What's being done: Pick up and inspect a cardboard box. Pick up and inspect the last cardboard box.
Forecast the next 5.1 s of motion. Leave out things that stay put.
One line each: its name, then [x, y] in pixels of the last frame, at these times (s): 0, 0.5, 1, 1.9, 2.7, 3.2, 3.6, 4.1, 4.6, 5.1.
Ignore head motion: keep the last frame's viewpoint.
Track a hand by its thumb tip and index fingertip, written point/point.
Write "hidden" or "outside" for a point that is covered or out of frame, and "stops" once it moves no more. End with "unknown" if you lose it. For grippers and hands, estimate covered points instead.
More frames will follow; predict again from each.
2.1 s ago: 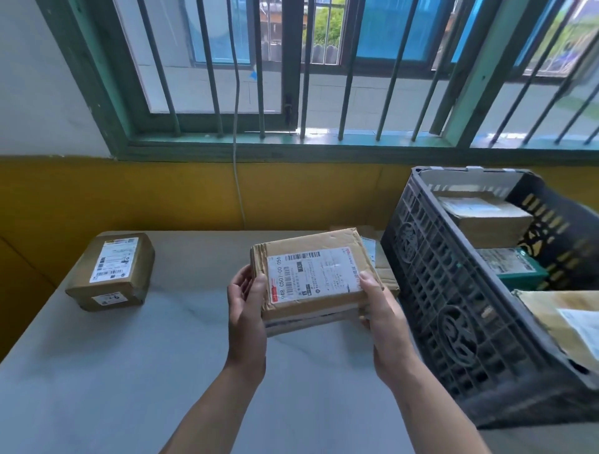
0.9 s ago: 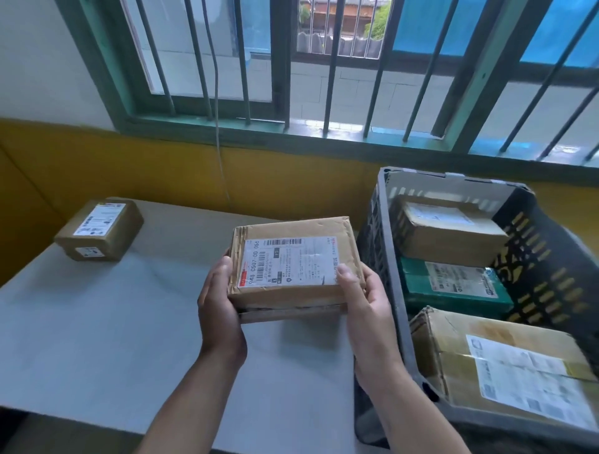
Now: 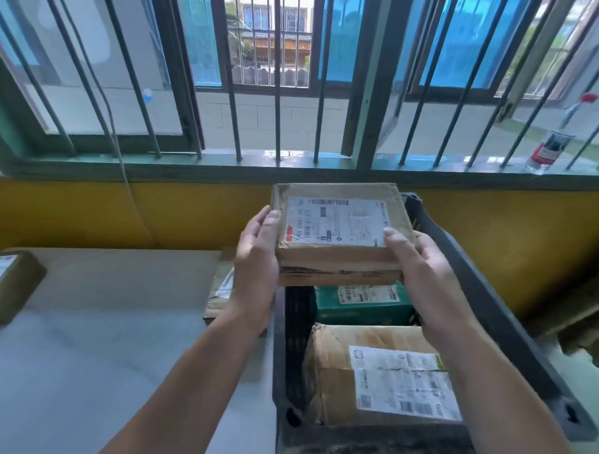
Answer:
flat cardboard box with red-marked label: [339, 230] [362, 266] [355, 278] [357, 276] [374, 272] stops
small cardboard box with yellow-marked label: [15, 283] [15, 283] [15, 283] [15, 283] [15, 283] [15, 283] [15, 283] [15, 283] [27, 292] [37, 297]
left hand: [276, 213]/[279, 208] [336, 260]/[330, 256] [345, 278]/[326, 268] [340, 261]/[326, 246] [235, 255]/[247, 257] [141, 281]/[155, 280] [115, 284]/[129, 281] outside/[7, 274] outside outside
right hand: [386, 226]/[382, 228] [408, 253]/[405, 259] [396, 273]/[403, 263] [394, 270]/[410, 251] [255, 264]/[260, 240] [157, 293]/[165, 272] [130, 301]/[135, 281] [13, 293]/[31, 278] outside outside

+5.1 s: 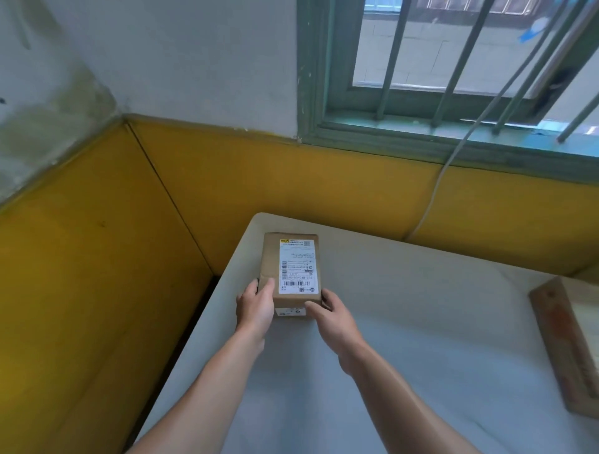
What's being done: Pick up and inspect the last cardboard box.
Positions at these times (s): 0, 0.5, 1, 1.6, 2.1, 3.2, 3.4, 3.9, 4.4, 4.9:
small cardboard box with yellow-marked label: [291, 273] [360, 288] [475, 302] [515, 315] [522, 317] [516, 362] [519, 370] [520, 363] [527, 365] [532, 368]
left hand: [269, 277]/[269, 275] [361, 299]/[340, 288] [532, 363]/[498, 314] outside/[546, 332] [594, 351]/[577, 332] outside/[542, 326] outside/[550, 333] [596, 370]/[568, 334] outside/[582, 331] [594, 331]/outside
right hand: [308, 306]/[305, 291] [406, 316]/[408, 303] [595, 367]/[573, 332] outside outside outside outside outside outside outside

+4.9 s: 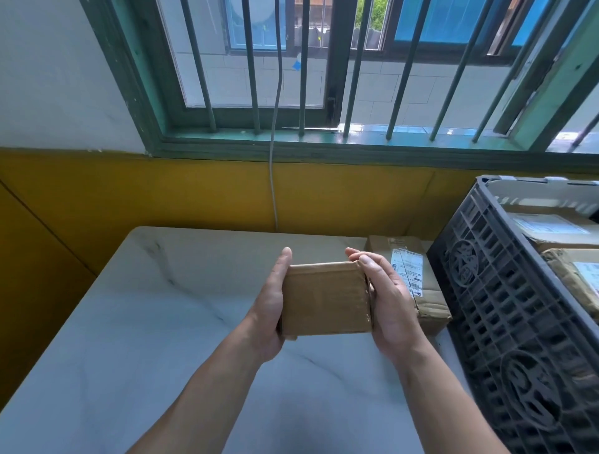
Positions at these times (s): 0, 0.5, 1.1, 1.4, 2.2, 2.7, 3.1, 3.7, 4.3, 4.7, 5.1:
small cardboard box with yellow-marked label: [325, 300] [329, 291] [327, 294] [327, 303] [325, 323] [324, 320] [325, 313] [326, 302] [330, 294] [329, 282] [331, 277]
left hand: [290, 246]/[320, 281] [287, 246]/[315, 248] [295, 254]/[296, 251] [296, 268]/[300, 256] [291, 250]/[299, 269] [291, 272]/[298, 264] [296, 266]/[298, 258] [295, 252]/[324, 275] [289, 262]/[323, 264] [289, 279]/[309, 256] [319, 266]/[309, 266]
right hand: [358, 259]/[348, 257] [350, 266]/[352, 247] [349, 278]/[346, 252] [348, 271]/[349, 249] [342, 266]/[341, 253] [347, 262]/[342, 245] [350, 275]/[342, 253] [347, 266]/[341, 257] [368, 258]/[353, 249] [363, 254]/[358, 251] [350, 272]/[365, 250]

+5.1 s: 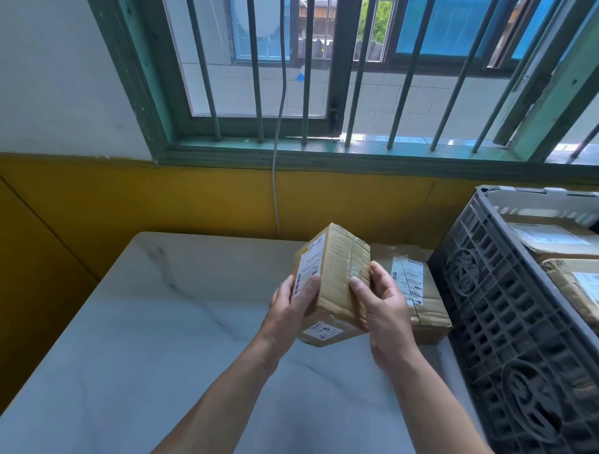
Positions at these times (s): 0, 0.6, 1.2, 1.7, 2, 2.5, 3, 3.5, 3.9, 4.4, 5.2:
small cardboard box with yellow-marked label: [331, 284] [336, 285] [324, 281] [326, 289] [327, 291] [324, 290] [326, 296] [328, 298] [322, 293] [333, 291] [340, 290]
left hand: [320, 273]/[310, 273] [320, 283]/[327, 271] [308, 269]/[320, 276] [305, 261]/[296, 259] [306, 275]/[312, 269] [287, 282]/[296, 278] [297, 272]/[317, 283] [290, 269]/[328, 281] [277, 272]/[323, 279] [294, 293]/[303, 281] [318, 290]/[322, 288]
right hand: [351, 279]/[366, 257] [342, 280]/[355, 254] [350, 265]/[364, 263] [348, 288]/[361, 270] [367, 278]/[362, 271] [358, 280]/[357, 271] [358, 278]/[358, 269] [358, 282]/[355, 263] [349, 274]/[351, 272] [350, 294]/[365, 275] [361, 297]/[368, 277]

